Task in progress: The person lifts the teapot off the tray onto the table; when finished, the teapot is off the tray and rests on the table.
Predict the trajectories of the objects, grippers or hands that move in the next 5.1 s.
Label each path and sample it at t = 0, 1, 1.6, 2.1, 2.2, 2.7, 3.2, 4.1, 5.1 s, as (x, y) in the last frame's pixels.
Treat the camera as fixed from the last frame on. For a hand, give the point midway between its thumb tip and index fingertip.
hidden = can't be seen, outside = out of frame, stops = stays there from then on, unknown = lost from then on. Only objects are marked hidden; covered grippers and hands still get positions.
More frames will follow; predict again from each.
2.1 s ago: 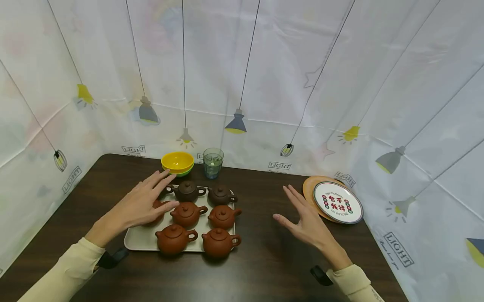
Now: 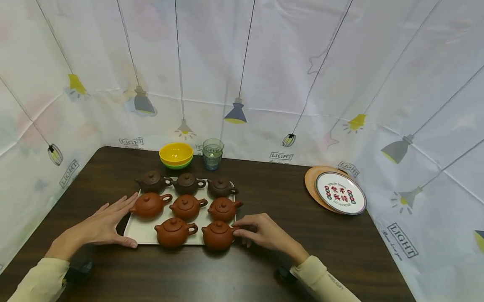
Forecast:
red-brown clay teapot: (218, 235) (228, 225) (244, 188) (251, 179) stops
right hand: (241, 230) (252, 220) (266, 188) (271, 180) (271, 180) (269, 182) (269, 182) (258, 184) (200, 224)

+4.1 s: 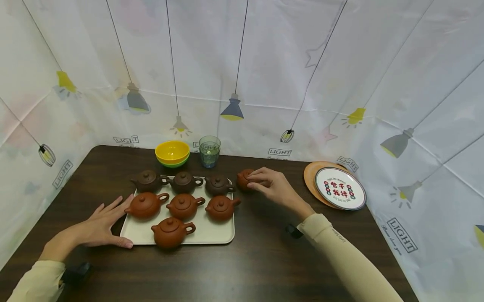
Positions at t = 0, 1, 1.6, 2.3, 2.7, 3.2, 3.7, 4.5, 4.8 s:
red-brown clay teapot: (169, 233) (169, 232) (168, 232) (191, 214) (222, 198) (264, 184) (283, 187) stops
right hand: (256, 182) (198, 224) (195, 225) (219, 208) (247, 193) (286, 184) (305, 184) stops

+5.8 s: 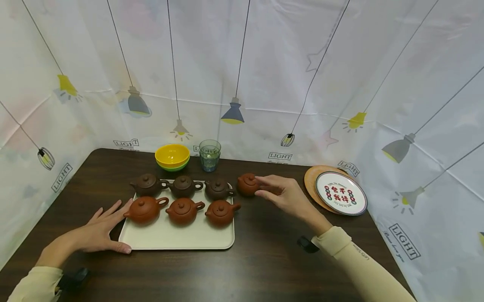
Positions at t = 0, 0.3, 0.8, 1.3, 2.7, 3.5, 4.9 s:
red-brown clay teapot: (220, 212) (220, 212) (220, 213) (220, 214) (248, 207) stops
right hand: (264, 186) (249, 199) (240, 204) (242, 203) (270, 203) (269, 198) (205, 204)

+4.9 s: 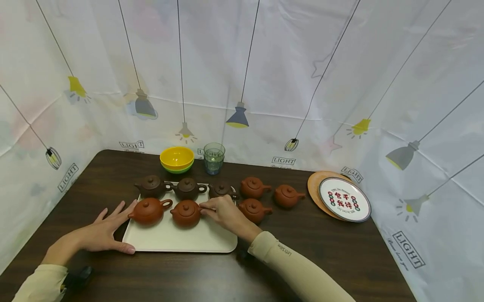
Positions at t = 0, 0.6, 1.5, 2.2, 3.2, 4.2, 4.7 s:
red-brown clay teapot: (186, 213) (189, 214) (250, 209) (293, 216) (290, 220) stops
right hand: (208, 207) (211, 207) (271, 205) (314, 213) (310, 217) (254, 200) (201, 200)

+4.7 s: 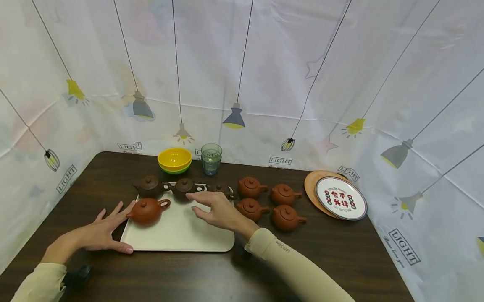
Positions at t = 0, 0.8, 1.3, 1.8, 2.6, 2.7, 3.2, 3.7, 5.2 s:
smooth round red-brown clay teapot: (146, 211) (144, 212) (144, 213) (145, 219) (182, 225) (195, 226) (238, 229) (249, 239) (249, 239)
right hand: (199, 200) (172, 207) (171, 209) (174, 212) (212, 220) (223, 222) (265, 228) (274, 236) (266, 213)

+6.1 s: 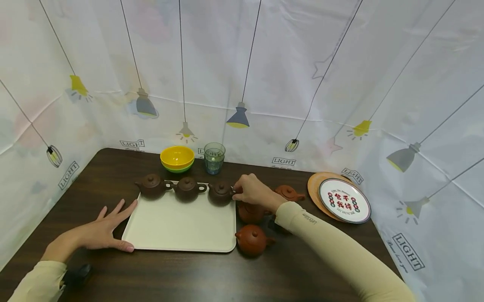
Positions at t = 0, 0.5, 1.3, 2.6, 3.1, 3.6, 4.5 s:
dark brown clay teapot: (221, 193) (220, 193) (233, 189) (292, 247) (295, 250) stops
right hand: (240, 193) (241, 195) (255, 188) (316, 245) (318, 248) (318, 247) (294, 219)

